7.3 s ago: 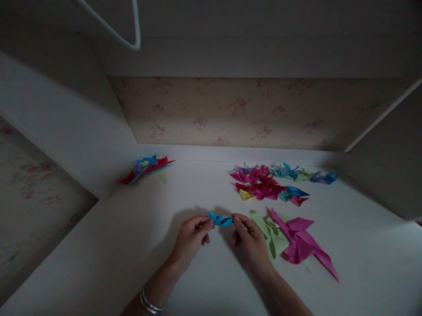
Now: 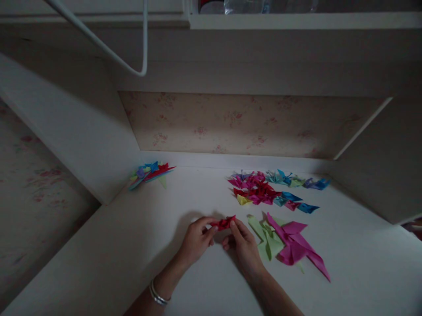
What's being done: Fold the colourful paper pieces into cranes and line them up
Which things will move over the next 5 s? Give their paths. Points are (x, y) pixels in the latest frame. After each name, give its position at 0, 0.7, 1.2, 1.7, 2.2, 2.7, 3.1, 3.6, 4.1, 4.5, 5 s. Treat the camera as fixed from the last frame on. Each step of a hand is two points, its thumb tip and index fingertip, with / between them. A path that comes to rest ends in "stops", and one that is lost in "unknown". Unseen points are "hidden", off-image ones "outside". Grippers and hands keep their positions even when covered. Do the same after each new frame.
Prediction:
right hand: (231, 223)/(226, 221) (234, 226)/(229, 227) (234, 228)/(229, 228) (234, 229)/(228, 230) (234, 229)/(228, 229) (234, 229)/(229, 230) (234, 229)/(230, 233) stops

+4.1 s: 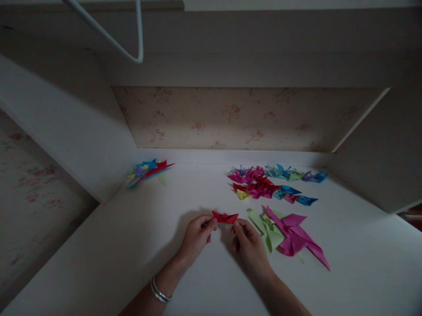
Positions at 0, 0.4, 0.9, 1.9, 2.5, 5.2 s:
red origami boat: (225, 218) (226, 218) (226, 218) (227, 220) (226, 222) (337, 200)
left hand: (216, 219)/(218, 223) (216, 218)/(218, 224) (216, 219)/(217, 225) (211, 215)/(212, 214) (215, 218)/(216, 217) (333, 202)/(326, 201)
right hand: (235, 222)/(232, 229) (235, 223)/(233, 229) (236, 222)/(233, 229) (239, 224)/(236, 232) (237, 225)/(235, 233) (244, 246)/(243, 254)

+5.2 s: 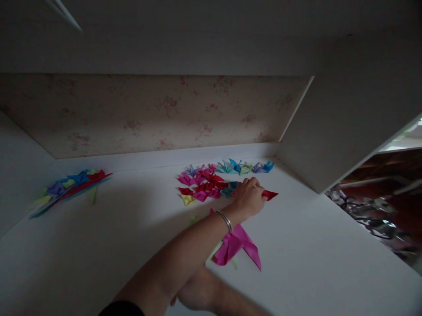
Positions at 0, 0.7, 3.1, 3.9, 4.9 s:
red origami boat: (268, 195) (259, 197) stops
light green origami boat: (42, 200) (42, 200) (37, 188) (156, 232) (153, 240)
left hand: (266, 197)/(262, 195) (131, 225)/(137, 225) (15, 194)/(13, 199) (116, 247)/(125, 249) (117, 244)/(129, 239)
right hand: (160, 275)/(159, 285) (161, 261)/(164, 262) (161, 252)/(163, 256) (149, 234)/(149, 225) (143, 238)/(147, 236)

